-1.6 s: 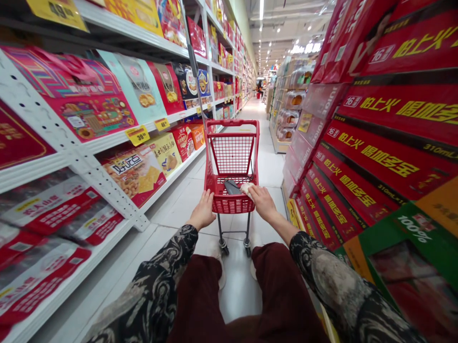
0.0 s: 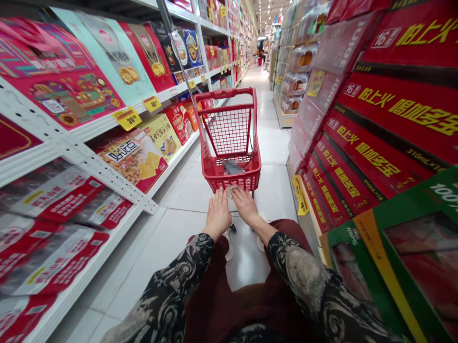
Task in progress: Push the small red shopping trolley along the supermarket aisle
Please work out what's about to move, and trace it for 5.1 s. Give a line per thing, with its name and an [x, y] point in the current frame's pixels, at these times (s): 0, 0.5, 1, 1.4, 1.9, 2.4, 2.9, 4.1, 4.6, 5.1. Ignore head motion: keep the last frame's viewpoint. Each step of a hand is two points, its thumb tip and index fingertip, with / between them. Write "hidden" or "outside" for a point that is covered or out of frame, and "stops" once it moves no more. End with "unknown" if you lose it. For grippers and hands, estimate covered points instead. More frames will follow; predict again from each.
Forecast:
small red shopping trolley: [230, 157] [230, 158] [230, 157] [230, 157] [230, 156] [229, 156] [230, 156] [230, 165] [225, 176] [218, 182]
crumpled white wipe: [233, 188] [244, 181] [262, 177] [250, 188] [234, 185] [224, 181] [222, 191] [244, 174] [262, 180] [239, 204]
left hand: [226, 214]/[226, 191] [234, 210]/[234, 188] [235, 209]/[235, 187] [233, 210]/[234, 188] [225, 206]/[225, 186] [217, 208]/[216, 189] [215, 211]/[215, 192] [211, 200]/[213, 182] [226, 220]/[231, 197] [227, 223]/[231, 197]
right hand: [236, 202]/[230, 194] [249, 193]/[244, 183] [266, 195]/[266, 178] [254, 202]/[248, 190] [239, 196]/[233, 187] [234, 196]/[226, 185] [227, 202]/[220, 194] [254, 184]/[247, 173] [274, 188]/[265, 175] [244, 211]/[235, 205]

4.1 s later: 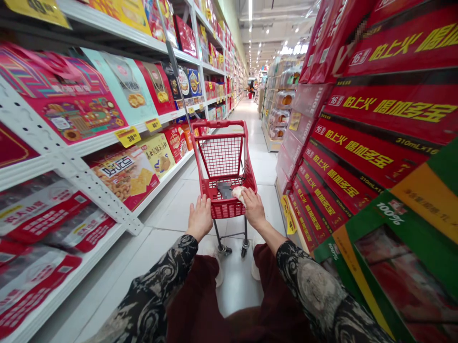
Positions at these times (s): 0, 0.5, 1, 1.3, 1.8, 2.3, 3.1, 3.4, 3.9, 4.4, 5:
small red shopping trolley: [226, 184] [222, 194] [217, 199] [218, 196] [222, 198] [224, 194] [223, 197] [222, 199] [224, 204] [225, 198] [226, 205]
crumpled white wipe: [239, 192] [255, 198] [235, 219] [244, 216] [244, 215] [260, 210] [265, 216] [269, 214] [274, 215] [247, 212] [263, 213]
left hand: [207, 216]/[210, 199] [222, 235]/[226, 213] [223, 239]/[227, 213] [210, 234]/[214, 207] [225, 233]/[227, 207] [231, 227]/[237, 206] [233, 227]/[239, 203] [216, 225]/[221, 199] [219, 228]/[224, 202] [218, 223]/[222, 199] [219, 229]/[224, 203]
right hand: [248, 202]/[241, 191] [265, 205]/[257, 194] [239, 226]/[230, 220] [257, 224]/[245, 214] [254, 232]/[245, 214] [270, 224]/[262, 209] [274, 226]/[264, 216] [279, 225]/[269, 214] [283, 225]/[274, 212] [259, 228]/[248, 215] [275, 229]/[268, 214]

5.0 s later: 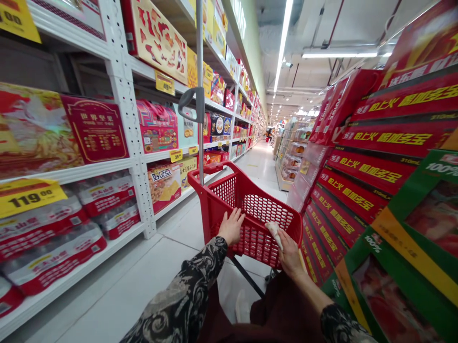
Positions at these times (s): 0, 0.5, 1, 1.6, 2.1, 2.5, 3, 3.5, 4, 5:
small red shopping trolley: [245, 215] [244, 215] [245, 211] stops
crumpled white wipe: [273, 230] [254, 220] [265, 224] [259, 240] [249, 228] [244, 226] [244, 236] [237, 223] [232, 213] [240, 216]
left hand: [238, 233]/[244, 214] [226, 225]/[232, 207] [233, 224]/[237, 208] [250, 257]/[251, 235] [244, 250]/[244, 229] [239, 251]/[239, 231] [235, 251]/[234, 231] [230, 244]/[229, 225] [229, 236]/[227, 219] [231, 230]/[230, 214]
right hand: [281, 245]/[277, 230] [261, 235]/[255, 221] [276, 239]/[267, 227] [265, 254]/[257, 245] [255, 241]/[249, 233] [250, 240]/[243, 231] [249, 246]/[242, 239] [242, 234]/[236, 226] [239, 224]/[232, 216] [251, 224]/[245, 214]

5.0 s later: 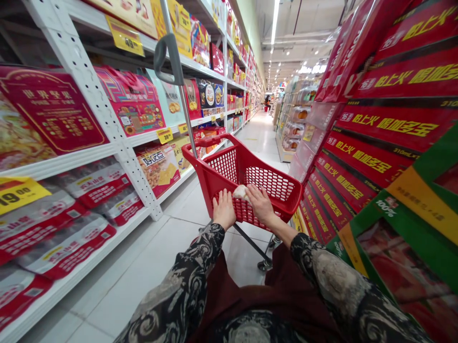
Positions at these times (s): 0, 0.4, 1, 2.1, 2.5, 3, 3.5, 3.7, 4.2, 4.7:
small red shopping trolley: [243, 185] [245, 184] [256, 187] [258, 188] [257, 189] stops
crumpled white wipe: [240, 192] [251, 194] [271, 193] [236, 198] [222, 180] [210, 172] [211, 192] [202, 169] [214, 184] [229, 180]
left hand: [231, 207]/[229, 192] [244, 201]/[246, 186] [238, 197]/[244, 181] [227, 212]/[228, 194] [220, 205]/[218, 187] [211, 203]/[207, 185] [205, 202]/[202, 184] [200, 198]/[195, 178] [210, 198]/[209, 180] [223, 203]/[224, 185]
right hand: [252, 200]/[245, 190] [259, 204]/[252, 195] [281, 198]/[277, 187] [244, 208]/[237, 202] [232, 188]/[225, 180] [222, 182]/[214, 173] [218, 199]/[211, 194] [213, 180]/[205, 172] [222, 192]/[213, 186] [238, 193]/[229, 185]

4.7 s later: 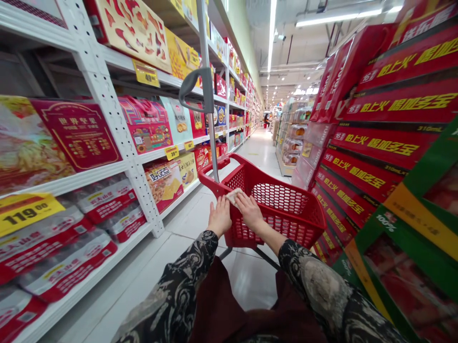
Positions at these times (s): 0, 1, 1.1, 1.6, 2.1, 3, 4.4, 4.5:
crumpled white wipe: [233, 195] [205, 158] [207, 164] [209, 154] [205, 142] [224, 182] [260, 201] [253, 202]
left hand: [228, 218]/[229, 200] [205, 182]/[200, 163] [205, 182]/[200, 163] [211, 182]/[206, 163] [211, 188]/[205, 168] [220, 195]/[219, 176] [238, 209]/[238, 196] [242, 211]/[241, 198]
right hand: [242, 209]/[234, 200] [215, 167]/[207, 162] [217, 174]/[209, 171] [218, 162]/[210, 156] [213, 152]/[207, 143] [227, 193]/[222, 186] [270, 214]/[261, 201] [264, 213]/[255, 202]

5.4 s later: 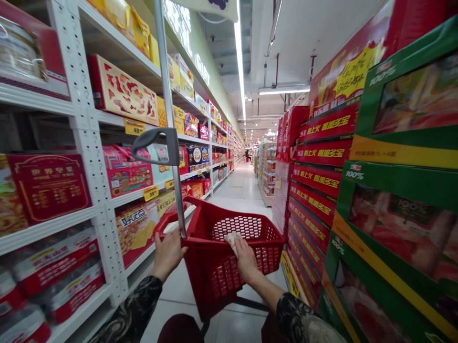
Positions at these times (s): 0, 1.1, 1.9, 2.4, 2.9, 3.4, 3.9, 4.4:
small red shopping trolley: [225, 250] [233, 245] [235, 244] [235, 246] [232, 246] [229, 245] [226, 245] [224, 247]
crumpled white wipe: [233, 239] [224, 230] [226, 233] [231, 231] [250, 230] [247, 230] [255, 186] [257, 177]
left hand: [183, 245]/[183, 229] [206, 244]/[203, 236] [216, 243]/[215, 236] [233, 240]/[227, 238] [234, 248]/[233, 232] [246, 244]/[243, 231] [248, 226]/[240, 213] [260, 228]/[251, 207]
right hand: [245, 255]/[237, 239] [231, 249]/[223, 229] [234, 253]/[224, 234] [243, 245]/[231, 232] [265, 241]/[253, 229] [258, 244]/[245, 236] [261, 195]/[250, 185] [266, 189]/[256, 180]

